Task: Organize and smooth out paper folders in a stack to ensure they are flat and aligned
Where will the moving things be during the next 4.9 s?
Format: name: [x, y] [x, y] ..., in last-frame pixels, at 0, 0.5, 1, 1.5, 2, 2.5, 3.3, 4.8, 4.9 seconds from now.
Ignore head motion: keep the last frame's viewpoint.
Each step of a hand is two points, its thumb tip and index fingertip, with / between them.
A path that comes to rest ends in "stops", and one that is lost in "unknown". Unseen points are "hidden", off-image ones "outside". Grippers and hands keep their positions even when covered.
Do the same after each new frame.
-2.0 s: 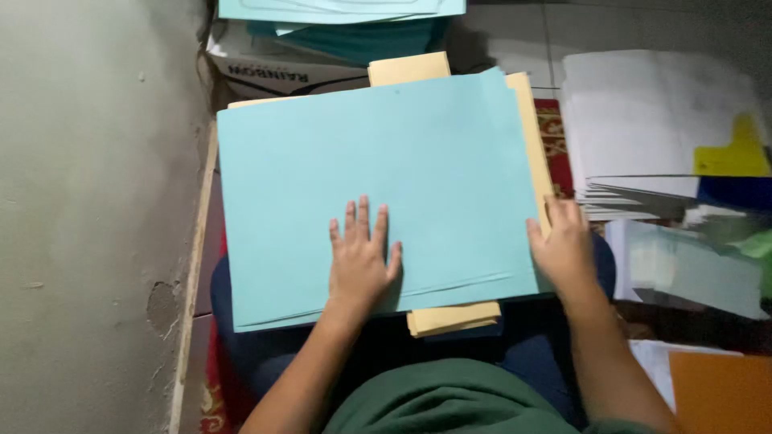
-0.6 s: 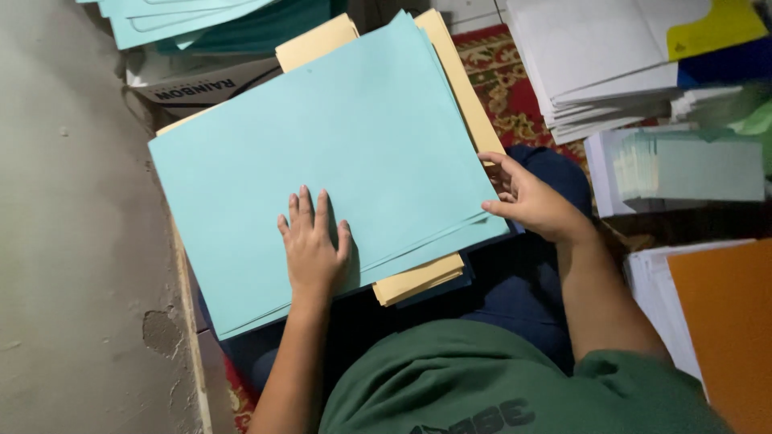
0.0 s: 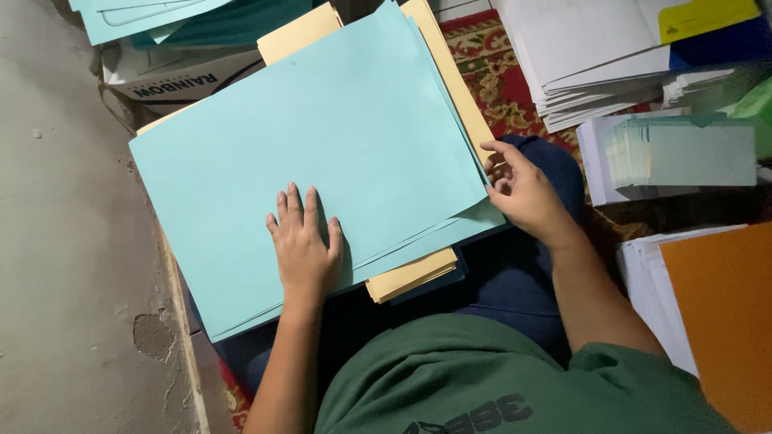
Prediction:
light blue paper folder: [311, 169] [306, 176] [272, 188] stops
left hand: [334, 221]/[311, 190] [325, 224]/[298, 197] [406, 160]/[390, 115] [394, 152]/[382, 114] [395, 151]/[380, 112] [394, 149]/[374, 111] [396, 148]/[374, 111] [391, 149]/[374, 114] [390, 148]/[375, 116]
right hand: [492, 194]/[484, 146] [465, 192]/[440, 160] [411, 220]/[412, 166] [418, 172]/[396, 136] [420, 141]/[392, 105] [429, 177]/[407, 143] [416, 147]/[389, 116] [440, 204]/[438, 174] [426, 200]/[426, 173]

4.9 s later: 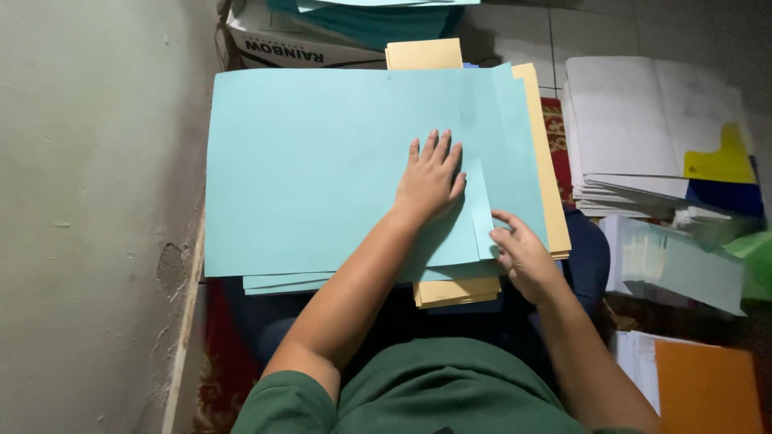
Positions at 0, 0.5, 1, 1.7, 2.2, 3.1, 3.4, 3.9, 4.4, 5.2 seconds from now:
light blue paper folder: [346, 169] [431, 165] [410, 172] [397, 177] stops
left hand: [463, 177]/[460, 147] [439, 191]/[454, 182] [361, 183]/[358, 179] [448, 191]/[449, 166] [414, 142]/[406, 112] [385, 233]/[353, 198] [365, 194]/[332, 163] [349, 115]/[306, 87] [393, 183]/[383, 148] [358, 204]/[330, 171]
right hand: [489, 232]/[490, 210] [577, 195]/[578, 193] [402, 333]/[393, 275] [447, 223]/[451, 187] [427, 157]/[434, 121] [431, 186]/[444, 149] [433, 187]/[445, 151] [436, 186]/[446, 148] [394, 182]/[393, 142] [433, 182]/[442, 144]

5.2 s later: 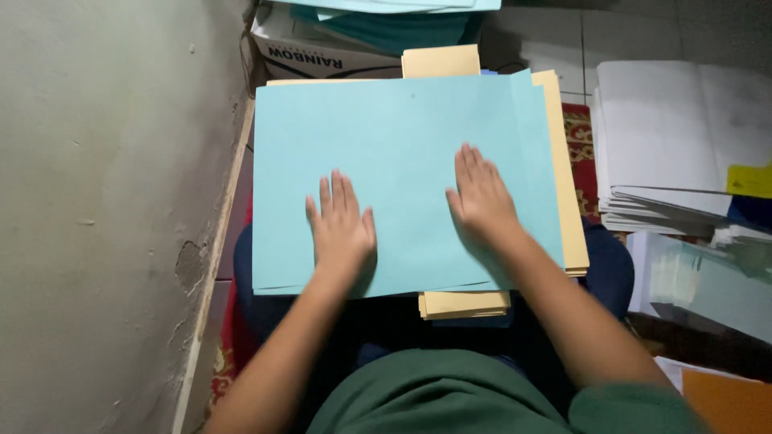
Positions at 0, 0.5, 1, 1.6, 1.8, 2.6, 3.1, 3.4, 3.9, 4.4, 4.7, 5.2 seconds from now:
left hand: [370, 213]/[345, 180] [381, 195]/[351, 166] [403, 119]/[384, 91] [367, 212]/[337, 182] [394, 238]/[380, 203] [358, 154]/[330, 128] [376, 241]/[348, 205] [405, 157]/[394, 122] [360, 106]/[326, 82] [397, 237]/[379, 197] [389, 310]/[392, 247] [362, 271]/[382, 237]
right hand: [447, 193]/[459, 156] [445, 195]/[460, 156] [416, 116]/[426, 81] [452, 212]/[471, 173] [433, 248]/[444, 204] [448, 152]/[461, 118] [462, 243]/[470, 203] [435, 156]/[443, 122] [433, 112]/[453, 78] [457, 224]/[472, 188] [465, 262]/[468, 236] [521, 225]/[498, 219]

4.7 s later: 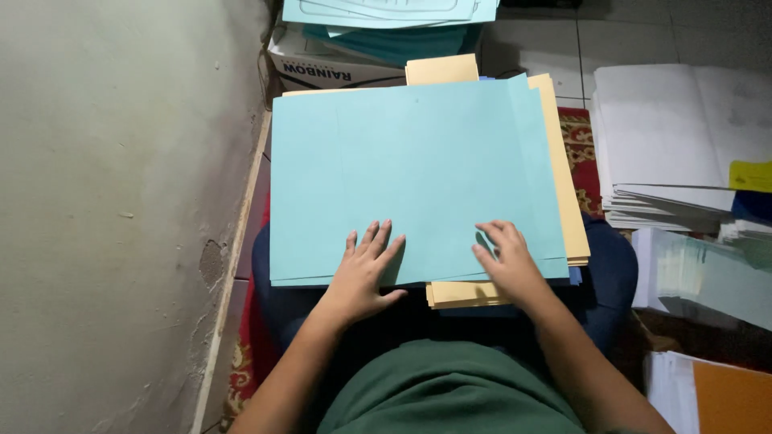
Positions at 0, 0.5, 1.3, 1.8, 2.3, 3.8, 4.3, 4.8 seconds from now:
light blue paper folder: [413, 183] [420, 187] [427, 248] [402, 174] [419, 172] [388, 8] stops
light blue paper folder: [306, 187] [306, 187] [306, 187] [306, 187] [306, 187] [306, 187] [406, 178] [370, 179]
left hand: [401, 298]/[403, 237] [375, 259]/[393, 226] [327, 228]/[353, 207] [354, 190]/[363, 207] [405, 244]/[403, 247] [395, 237]/[404, 225] [288, 226]/[260, 224] [336, 228]/[305, 200]
right hand: [473, 250]/[474, 227] [524, 214]/[502, 209] [501, 233]/[488, 214] [507, 224]/[504, 216] [477, 227]/[466, 233] [533, 242]/[554, 214] [537, 233]/[538, 212] [488, 241]/[479, 214]

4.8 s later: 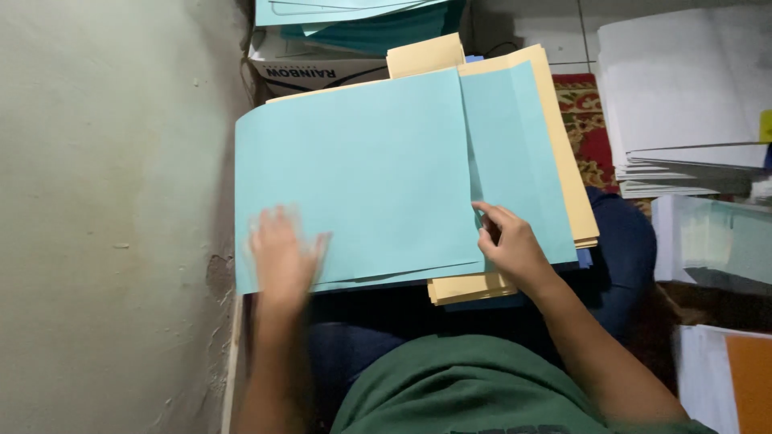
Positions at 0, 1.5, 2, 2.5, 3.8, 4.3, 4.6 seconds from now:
light blue paper folder: [356, 181] [330, 179] [334, 181] [334, 175] [326, 189] [340, 186] [421, 168]
left hand: [326, 235]/[293, 210] [456, 165]/[446, 127] [454, 163]/[443, 126] [454, 157]/[443, 122] [452, 155]/[437, 120] [451, 150]/[445, 122] [431, 166]/[437, 157]
right hand: [483, 233]/[472, 205] [468, 138]/[454, 109] [465, 144]/[452, 113] [491, 244]/[474, 204] [475, 245]/[480, 215] [479, 209]/[482, 202] [589, 188]/[584, 165]

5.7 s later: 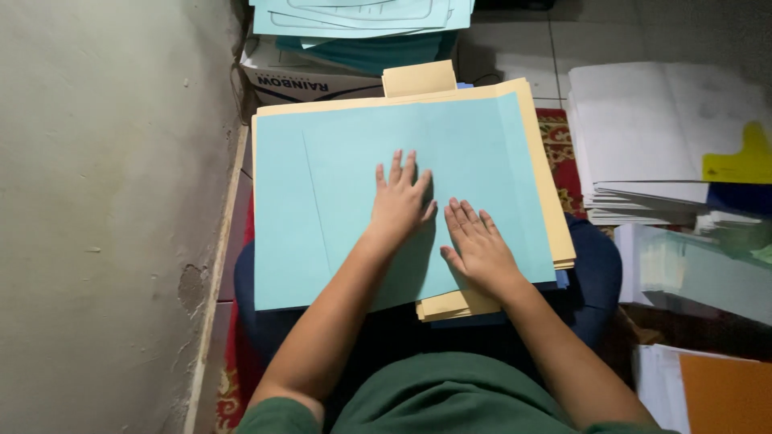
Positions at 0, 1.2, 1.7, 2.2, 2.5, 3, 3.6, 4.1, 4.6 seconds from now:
left hand: [434, 204]/[428, 172] [415, 173]/[408, 146] [414, 173]/[407, 148] [414, 174]/[406, 148] stops
right hand: [441, 249]/[445, 210] [419, 170]/[422, 136] [450, 267]/[452, 229] [428, 191]/[430, 156] [409, 146]/[414, 113] [427, 197]/[430, 160] [431, 216]/[437, 176] [406, 136]/[412, 102] [424, 196]/[429, 160]

